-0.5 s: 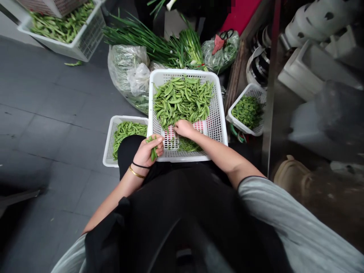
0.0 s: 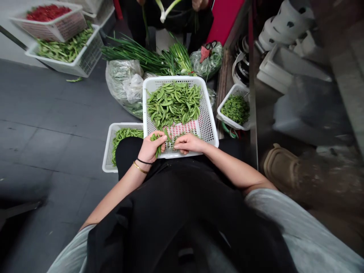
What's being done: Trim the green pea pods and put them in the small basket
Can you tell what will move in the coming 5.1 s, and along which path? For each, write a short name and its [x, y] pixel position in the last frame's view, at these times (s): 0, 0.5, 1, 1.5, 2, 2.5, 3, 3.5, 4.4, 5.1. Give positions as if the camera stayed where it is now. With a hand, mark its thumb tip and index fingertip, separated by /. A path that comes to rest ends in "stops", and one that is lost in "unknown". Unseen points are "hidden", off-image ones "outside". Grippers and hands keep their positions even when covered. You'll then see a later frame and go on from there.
bunch of green pea pods: [157, 145] [162, 149] [160, 149] [156, 146] [156, 144] [148, 141] [149, 137] hidden hidden hidden
green pea pod: [168, 136] [172, 144] [170, 142] [167, 142] [168, 134] [163, 133] [159, 134] hidden hidden hidden
green pea pod: hidden hidden hidden hidden hidden hidden hidden [175, 127] [170, 148] [170, 153]
left hand: [168, 137]/[165, 137] [173, 144]/[171, 144] [171, 143]/[170, 144] [166, 138]/[161, 138] [163, 136]/[160, 135] [157, 132]/[154, 133] [160, 135]/[158, 135] unknown
right hand: [174, 149]/[176, 151] [174, 139]/[177, 142] [170, 138]/[172, 140] [172, 146]/[175, 148] [176, 128]/[177, 139] [169, 137]/[176, 142] [164, 136]/[172, 140] [176, 131]/[177, 133] [171, 155]/[173, 158] [170, 151]/[173, 155]

